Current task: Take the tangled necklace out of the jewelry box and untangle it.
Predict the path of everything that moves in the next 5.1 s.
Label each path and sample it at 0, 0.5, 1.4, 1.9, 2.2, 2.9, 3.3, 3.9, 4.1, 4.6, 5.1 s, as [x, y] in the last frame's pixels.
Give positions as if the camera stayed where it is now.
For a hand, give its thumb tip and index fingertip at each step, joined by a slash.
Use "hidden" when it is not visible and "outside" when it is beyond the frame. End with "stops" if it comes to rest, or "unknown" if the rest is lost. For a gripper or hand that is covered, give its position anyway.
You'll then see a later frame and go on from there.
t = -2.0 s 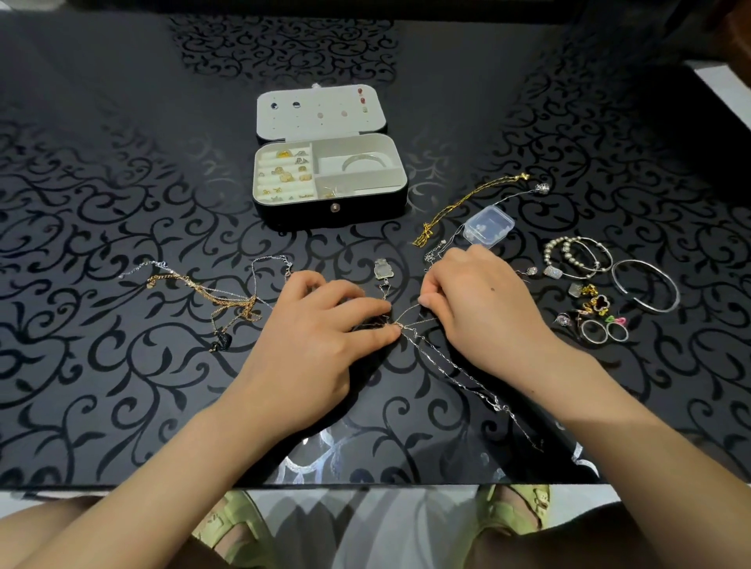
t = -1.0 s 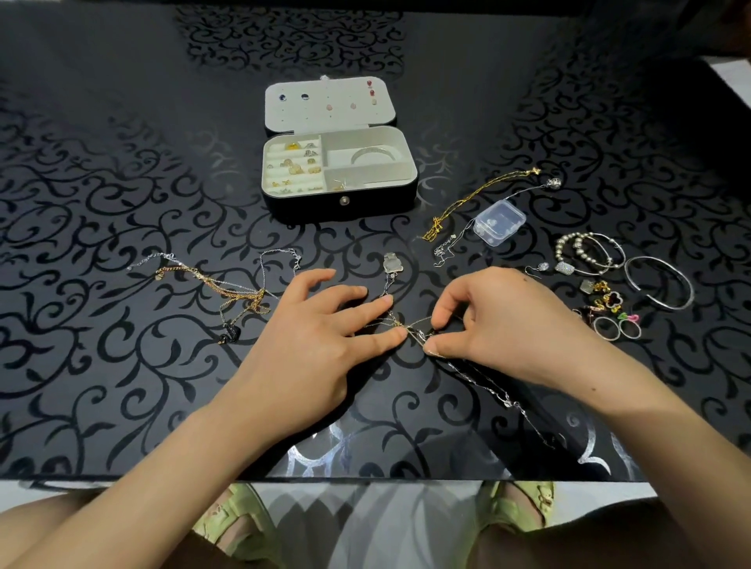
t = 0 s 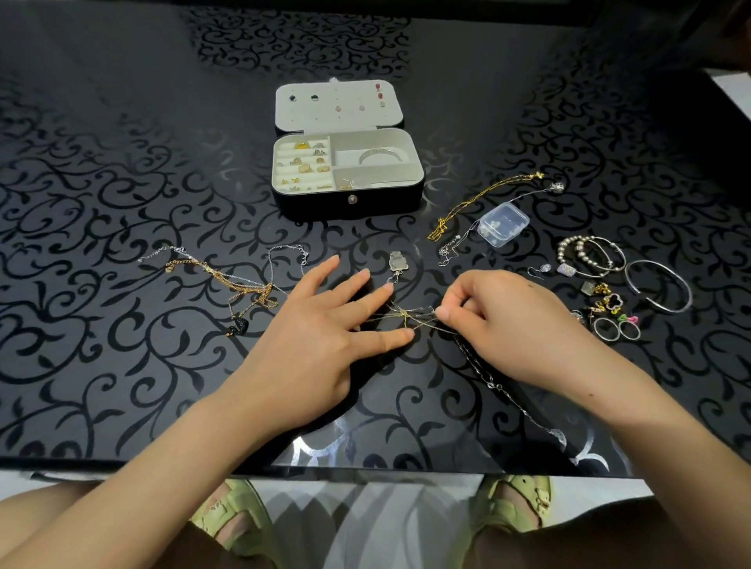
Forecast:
tangled gold and silver pendant necklaces: [415, 318] [427, 321] [440, 319] [435, 314] [428, 316] [412, 316] [409, 325] [403, 320] [411, 320] [410, 323] [411, 327]
left hand: [338, 341]/[398, 327] [388, 347]/[439, 322] [384, 361]/[452, 343] [389, 348]/[462, 334] [396, 356]/[460, 340] [382, 353]/[388, 308] [366, 353]/[376, 337] [366, 341]/[365, 339] [367, 335]/[386, 322] [371, 325]/[417, 282] [367, 326]/[407, 280]
right hand: [434, 297]/[444, 314] [435, 297]/[447, 317] [431, 296]/[421, 280] [497, 223]/[485, 205] [472, 264]/[450, 240] [476, 344]/[489, 364] [445, 330]/[456, 333] [448, 265]/[454, 275] [452, 277]/[457, 287] [415, 365]/[422, 374] [425, 333]/[425, 321]

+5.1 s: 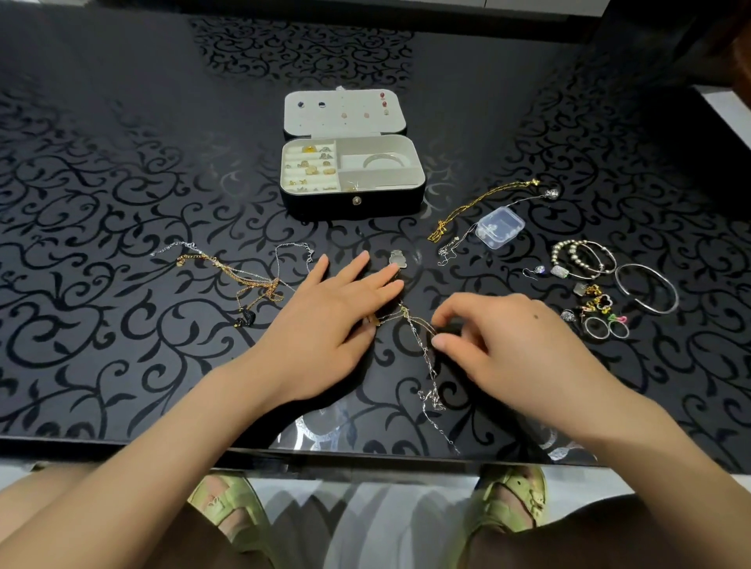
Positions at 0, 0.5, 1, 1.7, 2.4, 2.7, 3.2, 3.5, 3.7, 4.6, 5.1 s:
tangled gold and silver pendant necklaces: [411, 321] [419, 323] [422, 326] [440, 315] [450, 318] [450, 315] [449, 312] [442, 303] [436, 307] [437, 315] [434, 315]
left hand: [368, 319]/[407, 278] [372, 342]/[393, 334] [386, 321]/[406, 315] [413, 353]/[429, 340] [455, 345]/[440, 358] [448, 338]/[438, 345] [413, 315]/[417, 299] [408, 336]/[413, 318] [407, 343]/[414, 323] [405, 326]/[403, 328] [412, 317]/[400, 322]
right hand: [424, 325]/[424, 315] [454, 312]/[462, 320] [409, 343]/[442, 328] [497, 295]/[487, 309] [477, 326]/[481, 324] [430, 375]/[433, 340] [476, 295]/[483, 312] [496, 242]/[496, 256] [489, 241]/[492, 254] [459, 331]/[474, 337] [440, 295]/[440, 304]

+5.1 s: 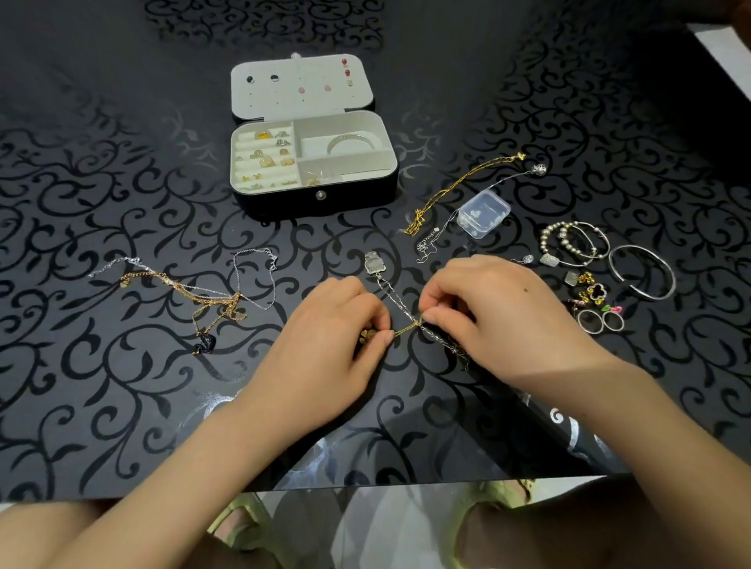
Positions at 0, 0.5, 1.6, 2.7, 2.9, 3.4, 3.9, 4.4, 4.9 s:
tangled gold and silver pendant necklaces: [414, 324] [408, 312] [410, 314] [404, 310] [401, 310] [404, 306] [405, 309] [412, 301] [421, 303]
left hand: [390, 329]/[379, 332] [394, 344]/[408, 320] [389, 337]/[396, 313] [383, 331]/[391, 315] [380, 303]/[383, 295] [388, 294]/[389, 294] [387, 297]/[381, 296] [402, 284]/[396, 285] [417, 279]/[405, 282]
right hand: [420, 302]/[420, 312] [405, 308]/[409, 316] [414, 293]/[418, 301] [405, 290]/[408, 302] [404, 289]/[405, 301] [403, 291]/[404, 293] [403, 286]/[407, 294] [413, 277]/[417, 288] [416, 275]/[424, 281]

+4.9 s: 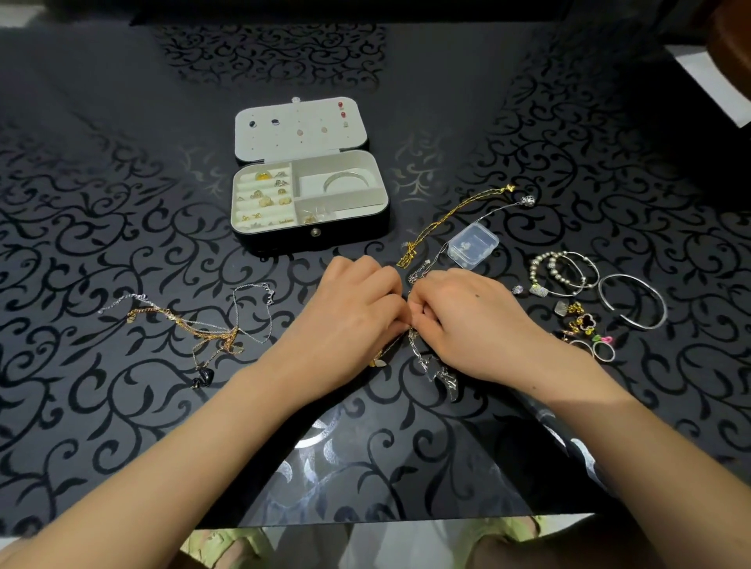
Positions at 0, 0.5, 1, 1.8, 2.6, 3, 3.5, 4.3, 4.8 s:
left hand: [407, 312]/[397, 314] [403, 308]/[393, 316] [391, 315]/[386, 317] [365, 333]/[393, 323] [341, 359]/[386, 362] [340, 345]/[387, 332] [337, 336]/[373, 322] [353, 328]/[385, 327] [353, 329]/[390, 316]
right hand: [406, 307]/[414, 314] [414, 295]/[420, 308] [415, 299]/[414, 305] [412, 303]/[413, 311] [413, 349]/[416, 317] [393, 315]/[404, 313] [397, 297]/[404, 298] [394, 316]/[401, 324] [407, 308]/[405, 310]

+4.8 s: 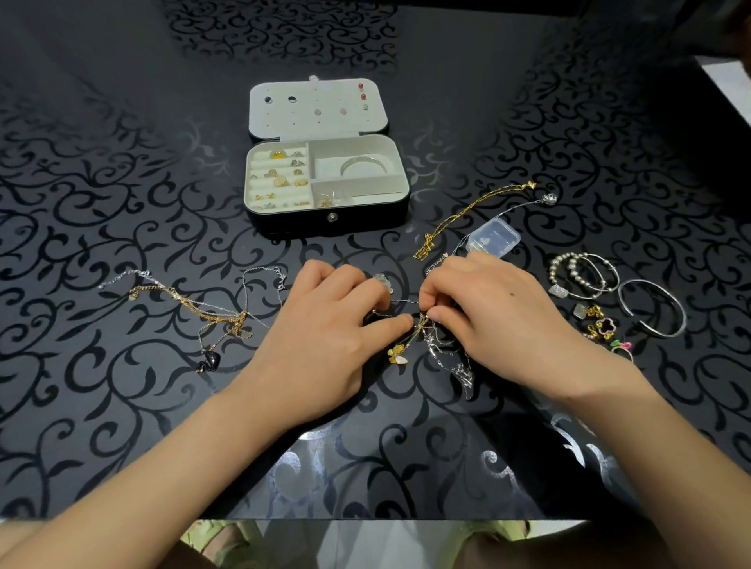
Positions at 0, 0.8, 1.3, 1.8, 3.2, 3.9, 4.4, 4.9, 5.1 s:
left hand: [369, 320]/[406, 309] [371, 303]/[400, 307] [371, 308]/[418, 311] [371, 294]/[409, 301] [375, 325]/[424, 324] [376, 340]/[434, 340] [380, 329]/[413, 321] [379, 319]/[382, 317] [375, 319]/[380, 319]
right hand: [425, 301]/[423, 303] [484, 331]/[432, 331] [478, 332]/[424, 326] [480, 329]/[428, 330] [413, 304]/[401, 307] [414, 292]/[418, 301] [414, 290]/[418, 296] [408, 338]/[429, 322] [407, 339]/[429, 324]

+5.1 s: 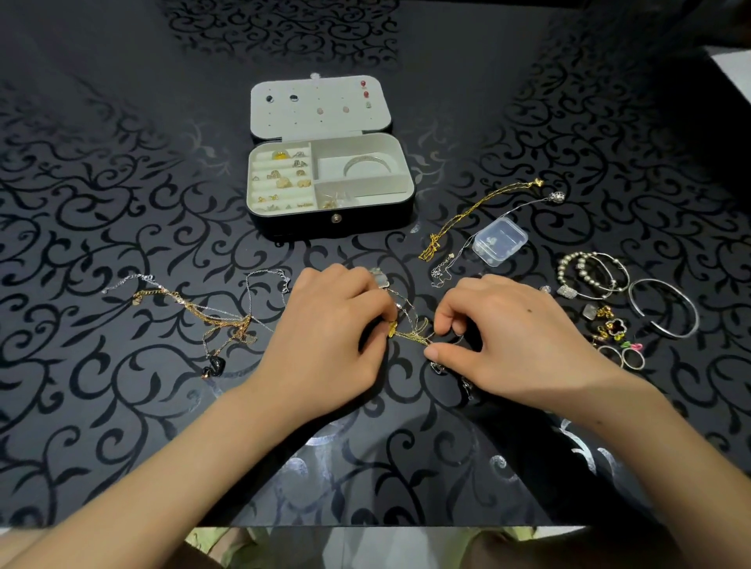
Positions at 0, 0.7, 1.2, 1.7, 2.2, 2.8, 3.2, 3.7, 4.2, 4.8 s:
left hand: [381, 322]/[386, 322] [371, 346]/[412, 339] [371, 347]/[415, 343] [373, 347]/[414, 344] [387, 353]/[425, 353] [389, 331]/[401, 326] [403, 319]/[403, 324] [390, 326]/[393, 323] [394, 337]/[396, 329] [394, 340]/[389, 331]
right hand: [414, 343]/[436, 327] [416, 313]/[408, 311] [433, 343]/[407, 345] [463, 334]/[428, 334] [440, 317]/[424, 320] [424, 328]/[426, 329] [427, 335]/[422, 320] [423, 345]/[410, 302] [419, 352]/[426, 332] [420, 326]/[426, 336]

